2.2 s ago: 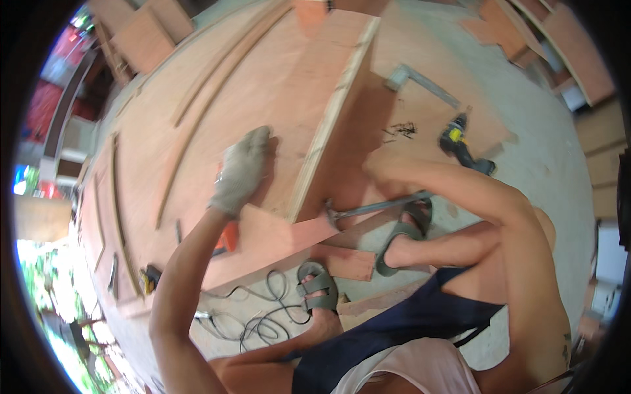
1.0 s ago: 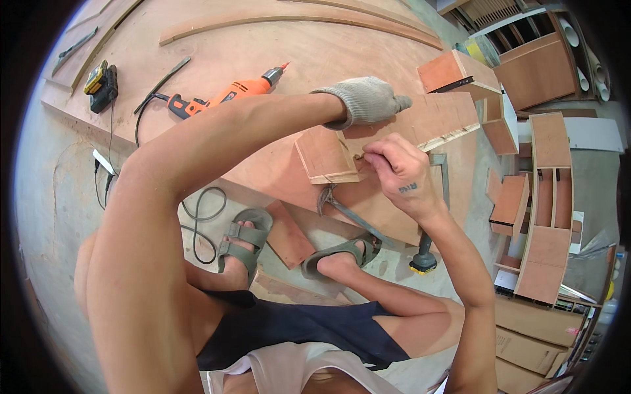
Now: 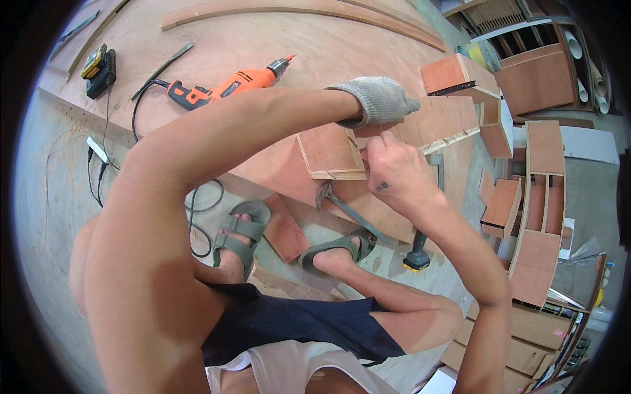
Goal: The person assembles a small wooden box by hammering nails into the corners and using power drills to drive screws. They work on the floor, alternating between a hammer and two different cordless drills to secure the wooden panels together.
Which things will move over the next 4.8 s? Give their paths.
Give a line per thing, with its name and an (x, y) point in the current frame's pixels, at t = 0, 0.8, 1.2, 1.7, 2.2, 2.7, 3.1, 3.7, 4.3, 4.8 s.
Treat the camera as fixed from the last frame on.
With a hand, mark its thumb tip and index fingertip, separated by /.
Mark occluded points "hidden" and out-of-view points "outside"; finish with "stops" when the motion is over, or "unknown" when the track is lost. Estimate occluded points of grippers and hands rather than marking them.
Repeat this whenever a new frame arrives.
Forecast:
black screw: (364, 155) (367, 153) (367, 153) (367, 153) (367, 153) (366, 150) (351, 149) hidden hidden (345, 150)
left hand: (399, 117)/(396, 109) (395, 116)/(396, 108) (393, 113)/(391, 104) (416, 113)/(391, 109) (396, 110)/(393, 104) (406, 107)/(387, 108) (405, 109)/(385, 113) (404, 112)/(388, 107) (402, 112)/(384, 109) (401, 109)/(382, 107)
right hand: (370, 164)/(376, 153) (346, 161)/(379, 138) (370, 177)/(379, 159) (431, 257)/(438, 247) (410, 238)/(416, 226) (386, 158)/(378, 148) (367, 153)/(363, 151) (371, 161)/(373, 158) (359, 151)/(366, 154) (444, 198)/(454, 176)

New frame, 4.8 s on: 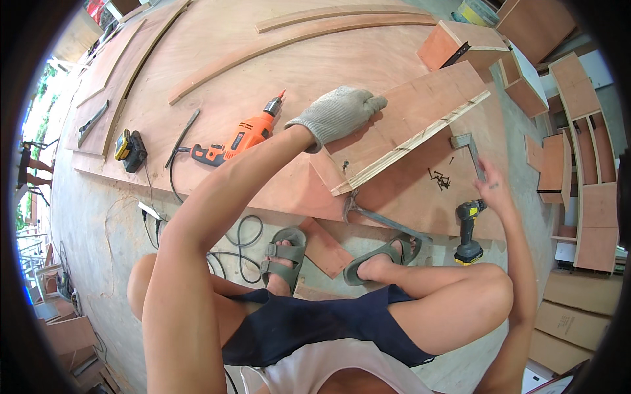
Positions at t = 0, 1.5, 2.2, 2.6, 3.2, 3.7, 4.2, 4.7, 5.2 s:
grey and yellow cordless drill: (467, 226) (477, 132) (471, 131) (472, 134) (458, 123) (461, 134) (454, 135) stops
left hand: (382, 108)/(370, 112) (376, 114)/(375, 112) (376, 108)/(377, 110) (379, 111)/(379, 109) (349, 129)/(353, 124) (372, 114)/(368, 113) (378, 107)/(366, 112) (377, 118)/(377, 112) (379, 116)/(372, 111)
right hand: (475, 182)/(479, 155) (465, 185)/(465, 134) (459, 178)/(459, 138) (461, 180)/(462, 140) (469, 173)/(456, 117) (471, 183)/(457, 136) (440, 187)/(422, 140) (441, 165)/(425, 127) (450, 172)/(432, 129)

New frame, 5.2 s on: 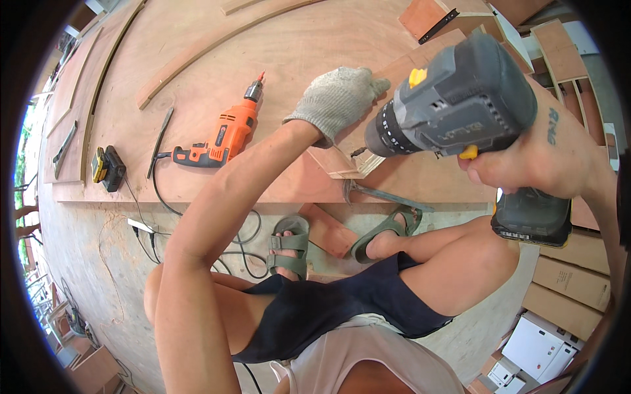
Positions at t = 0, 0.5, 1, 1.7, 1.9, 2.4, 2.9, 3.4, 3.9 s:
grey and yellow cordless drill: (480, 120) (471, 118) (470, 126) (501, 169) (499, 171) (495, 163) (493, 159) (494, 149) (531, 168)
left hand: (379, 94)/(370, 88) (379, 93)/(368, 88) (385, 92)/(369, 92) (530, 103)/(529, 70) (507, 120)/(516, 98) (496, 120)/(503, 98) (485, 119)/(495, 97) (489, 115)/(483, 96) (288, 130)/(280, 120)
right hand: (483, 171)/(459, 120) (475, 165)/(454, 116) (468, 161)/(448, 111) (476, 165)/(487, 168) (466, 171)/(468, 158) (468, 173)/(450, 139) (460, 171)/(454, 143) (458, 157)/(462, 148) (523, 183)/(519, 149)

